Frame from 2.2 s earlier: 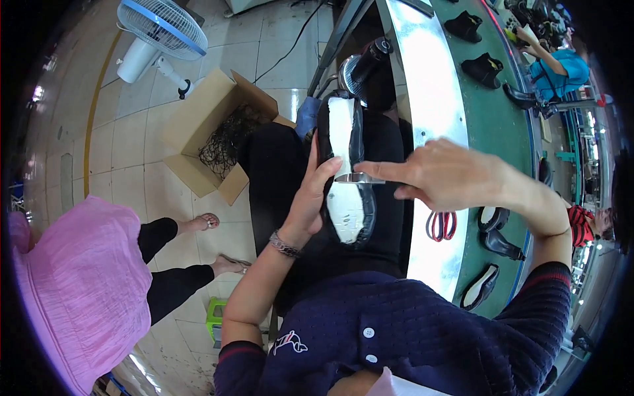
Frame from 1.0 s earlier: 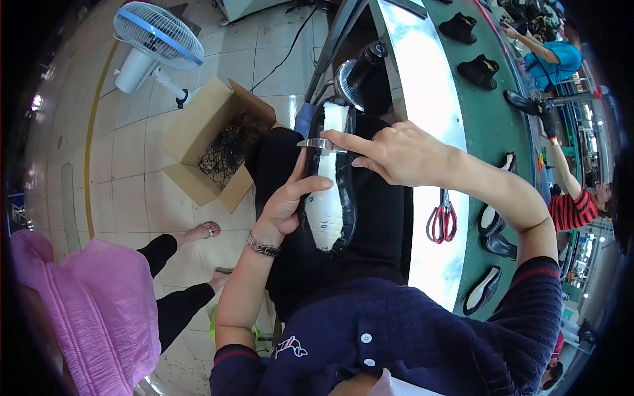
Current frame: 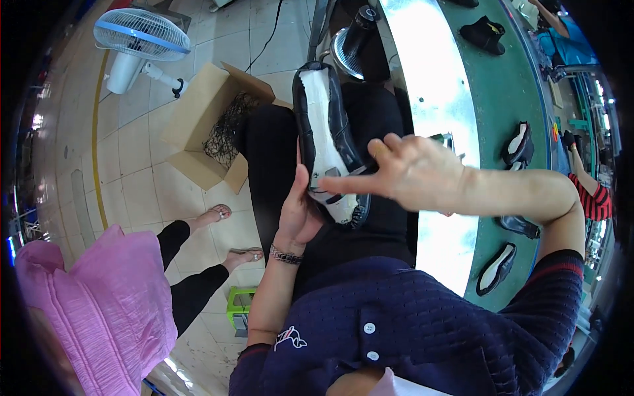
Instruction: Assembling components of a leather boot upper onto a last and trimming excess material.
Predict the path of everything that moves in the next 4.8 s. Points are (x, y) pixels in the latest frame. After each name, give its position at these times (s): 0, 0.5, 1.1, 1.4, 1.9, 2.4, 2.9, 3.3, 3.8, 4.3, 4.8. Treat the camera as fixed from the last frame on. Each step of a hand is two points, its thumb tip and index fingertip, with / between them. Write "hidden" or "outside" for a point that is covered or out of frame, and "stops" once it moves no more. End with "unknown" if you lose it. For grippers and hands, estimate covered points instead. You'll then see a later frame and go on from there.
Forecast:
black leather boot on a last: (330, 147) (330, 156) (330, 150) (329, 148) (337, 151) (324, 153) (362, 100) (413, 80) (446, 84) (510, 124) (508, 135)
black leather boot on a last: (483, 35) (483, 35) (483, 35) (483, 35) (483, 35) (483, 35) (483, 35) (483, 35) (483, 35) (483, 35) (493, 54)
green-handled lasting pliers: (339, 193) (314, 165) (319, 187) (328, 160) (343, 259) (327, 132) (438, 141) (437, 129) (448, 135) stops
left hand: (293, 165)/(312, 146) (316, 168)/(309, 143) (309, 197)/(318, 167) (300, 184)/(329, 170) (351, 218)/(342, 188) (311, 179)/(302, 148) (374, 171)/(321, 79) (393, 138)/(367, 37) (429, 137)/(411, 82) (401, 139)/(396, 98) (387, 140)/(386, 111)
right hand: (384, 166)/(321, 181) (338, 174)/(289, 144) (345, 180)/(290, 168) (355, 166)/(303, 141) (368, 229)/(325, 237) (363, 148)/(325, 113) (431, 159)/(444, 134) (433, 146)/(442, 126) (440, 175)/(445, 125) (493, 134)/(502, 135) (479, 43)/(488, 46)

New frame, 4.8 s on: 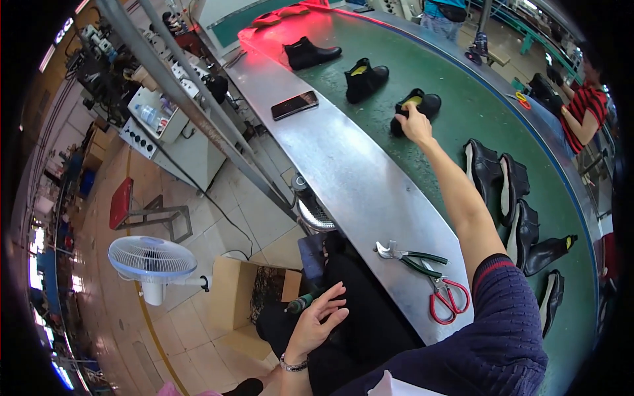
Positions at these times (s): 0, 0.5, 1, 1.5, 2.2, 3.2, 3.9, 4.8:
black leather boot on a last: (418, 109) (413, 193) (319, 341) (286, 328) (307, 345) (300, 341) stops
green-handled lasting pliers: (408, 257) (408, 257) (405, 254) (401, 250) (347, 312) (304, 316) (304, 308) (267, 309)
left hand: (347, 313)/(340, 284) (360, 312)/(329, 260) (341, 348)/(290, 306) (320, 366)/(294, 339) (285, 334)/(297, 321) (271, 313)/(267, 302) (270, 316)/(265, 305) (277, 321)/(272, 306)
right hand: (398, 116)/(409, 108) (436, 132)/(433, 144) (282, 321)/(302, 320) (405, 255)/(404, 235) (347, 317)/(336, 293) (302, 323)/(295, 289) (315, 323)/(298, 295) (298, 315)/(259, 284)

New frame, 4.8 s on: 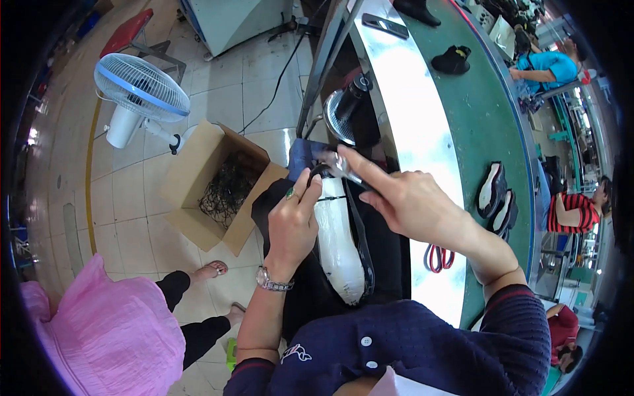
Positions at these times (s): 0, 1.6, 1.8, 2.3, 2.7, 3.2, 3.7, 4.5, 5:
black leather boot on a last: (341, 236) (418, 190) (428, 187) (428, 196) (372, 256) (364, 268) (359, 263) (360, 276) (353, 258)
green-handled lasting pliers: (352, 173) (466, 218) (466, 207) (471, 231) (416, 283) (398, 289) (389, 285) (391, 288) (424, 191)
left hand: (309, 201)/(320, 178) (397, 233)/(398, 158) (403, 236)/(410, 147) (447, 162)/(434, 152) (376, 224)/(367, 219) (372, 241)/(358, 237) (365, 231)/(352, 231) (368, 248)/(354, 242) (355, 222)/(348, 222)
right hand: (369, 197)/(354, 141) (427, 254)/(448, 204) (426, 246)/(448, 194) (468, 228)/(458, 224) (410, 269)/(406, 300) (386, 291)/(410, 307) (376, 295)/(393, 303) (380, 300)/(415, 301) (422, 199)/(424, 190)

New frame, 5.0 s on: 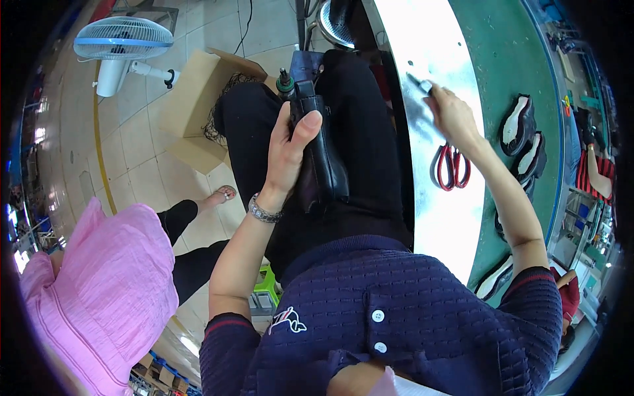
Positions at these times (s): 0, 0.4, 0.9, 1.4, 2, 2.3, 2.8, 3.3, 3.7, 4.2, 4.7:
black leather boot on a last: (320, 158) (319, 158) (325, 169) (315, 140) (312, 139) (317, 124) (247, 136) (272, 132) (293, 124) (305, 121) (303, 115)
green-handled lasting pliers: (428, 91) (441, 86) stops
red-handled scissors: (452, 160) (452, 160) (452, 160) (452, 160) (452, 160) (452, 160) (449, 144) (427, 179) (392, 128) (344, 117) (351, 126)
short black thread: hidden hidden hidden hidden hidden hidden (198, 105) (251, 69) (271, 59) (281, 63) (279, 57)
left hand: (316, 111)/(314, 115) (307, 114)/(308, 118) (318, 131)/(307, 130) (264, 101)/(305, 104) (266, 106)/(304, 103) (318, 185)/(287, 104) (211, 138)/(229, 119) (259, 99)/(260, 93) (279, 89)/(277, 79) (283, 90)/(281, 82) (279, 87)/(252, 64)
right hand: (426, 101)/(429, 92) (354, 165)/(346, 131) (316, 198)/(356, 176) (317, 216)/(323, 132) (319, 200)/(325, 134) (330, 168)/(339, 115) (449, 154)/(463, 144) (428, 214)/(426, 195) (445, 168)/(384, 166) (389, 123)/(336, 165) (355, 132)/(362, 175)

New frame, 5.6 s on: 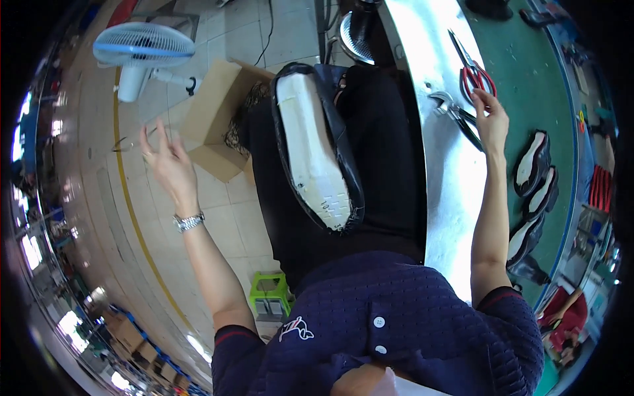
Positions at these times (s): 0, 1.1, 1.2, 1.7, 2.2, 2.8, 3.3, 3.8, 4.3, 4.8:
black leather boot on a last: (317, 148) (367, 63) (362, 66) (371, 83) (372, 98) (373, 100) (372, 99) (375, 96) (371, 98) (378, 98)
green-handled lasting pliers: (458, 116) (461, 124) (445, 104) (452, 90) (447, 110) (475, 67) (451, 92) (456, 96) (433, 73) (428, 126)
red-handled scissors: (473, 69) (482, 86) stops
left hand: (177, 138)/(161, 124) (378, 25)/(362, 31) (370, 18)/(352, 29) (407, 51)/(396, 47) (398, 119)/(395, 67) (395, 124)/(399, 83) (396, 122)/(395, 82) (397, 122)/(399, 81) (397, 112)/(393, 81) (374, 106)/(362, 66)
right hand: (475, 97)/(477, 91) (459, 124)/(451, 93) (448, 110)/(439, 76) (453, 108)/(440, 70) (437, 121)/(435, 87) (465, 88)/(462, 40) (446, 94)/(441, 58) (450, 101)/(448, 70) (431, 104)/(429, 60) (417, 136)/(402, 113)

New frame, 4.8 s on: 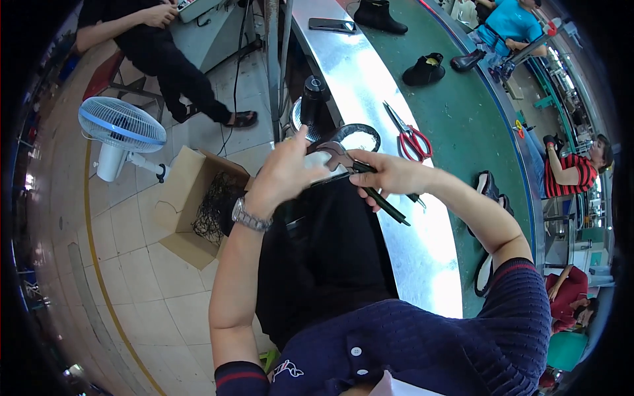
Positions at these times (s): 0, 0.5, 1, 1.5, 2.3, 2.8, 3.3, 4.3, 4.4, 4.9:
black leather boot on a last: (322, 163) (321, 162) (315, 165) (316, 164) (318, 180) (285, 230) (290, 230) (292, 233) (291, 232) (299, 224)
green-handled lasting pliers: (362, 172) (343, 145) (339, 133) (329, 152) (348, 130) (308, 234) (308, 251) (273, 180) (266, 183) (289, 190)
left hand: (317, 168)/(305, 138) (313, 182)/(311, 149) (316, 177)/(311, 152) (299, 180)/(289, 145) (288, 206)/(271, 153) (263, 247)/(265, 254) (264, 234)/(275, 213) (280, 220)/(266, 193) (282, 221)/(269, 195) (287, 216)/(272, 188)
right hand: (353, 181)/(340, 168) (355, 163)/(342, 125) (348, 154)/(341, 109) (336, 169)/(320, 130) (349, 149)/(343, 122) (324, 251)/(295, 218) (326, 262)/(289, 237) (295, 188)/(255, 170) (298, 186)/(255, 170) (309, 196)/(270, 176)

